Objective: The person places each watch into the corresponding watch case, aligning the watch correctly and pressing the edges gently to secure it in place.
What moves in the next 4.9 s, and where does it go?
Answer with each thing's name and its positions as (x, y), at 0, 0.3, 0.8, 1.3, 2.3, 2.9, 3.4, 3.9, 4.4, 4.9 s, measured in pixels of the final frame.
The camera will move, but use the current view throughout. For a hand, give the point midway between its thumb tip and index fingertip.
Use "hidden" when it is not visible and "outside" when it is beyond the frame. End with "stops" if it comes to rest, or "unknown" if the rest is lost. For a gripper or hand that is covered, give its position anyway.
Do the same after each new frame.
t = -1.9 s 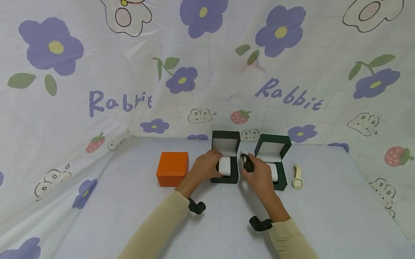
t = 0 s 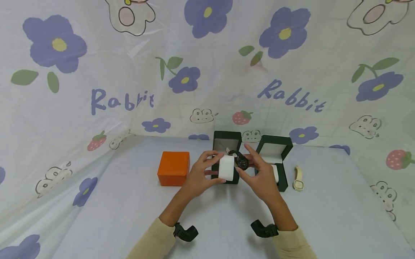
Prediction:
black wristwatch: (242, 162) (240, 165) (239, 166) (238, 167) (236, 163) (234, 162) stops
right hand: (241, 154) (238, 157) (234, 161) stops

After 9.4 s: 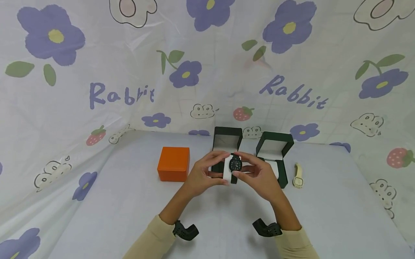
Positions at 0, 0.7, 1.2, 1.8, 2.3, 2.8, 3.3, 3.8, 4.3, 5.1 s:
black wristwatch: (235, 165) (232, 164) (232, 164) (232, 165) (231, 165) (230, 164) (230, 164) (230, 164) (231, 161) (230, 157)
left hand: (230, 165) (229, 163) (228, 163) (229, 163) (228, 162) (227, 161) (228, 162) (228, 163) (229, 160) (228, 156)

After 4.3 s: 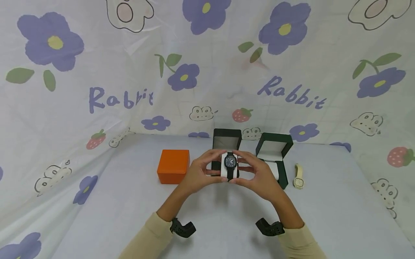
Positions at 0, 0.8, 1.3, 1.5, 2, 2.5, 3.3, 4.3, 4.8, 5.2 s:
left hand: (228, 162) (227, 158) (226, 157) (226, 158) (225, 159) (225, 160) (225, 162) (220, 159) stops
right hand: (233, 163) (232, 160) (231, 157) (231, 157) (230, 159) (229, 161) (230, 160) (235, 154) (242, 132) (236, 131)

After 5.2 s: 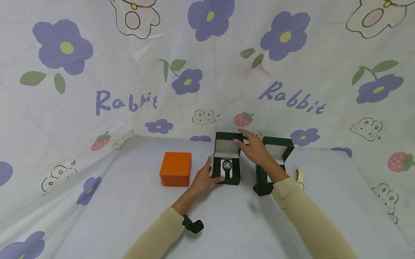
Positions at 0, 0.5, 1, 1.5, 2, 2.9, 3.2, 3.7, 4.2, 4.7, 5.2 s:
black watch box: (228, 158) (228, 159) (228, 161) (228, 163) (228, 164) (227, 165) stops
right hand: (237, 134) (236, 134) (235, 141) (233, 145) (233, 148) (232, 153) (232, 156) (232, 161) (232, 164) stops

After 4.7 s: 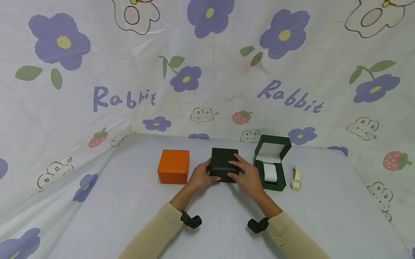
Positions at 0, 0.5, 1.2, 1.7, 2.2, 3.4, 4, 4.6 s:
left hand: (219, 164) (219, 163) (218, 162) (220, 157) (230, 155) (253, 160) (259, 163) (263, 166)
right hand: (229, 164) (230, 165) (230, 165) (235, 162) (249, 163) (285, 164) (299, 164) (299, 169)

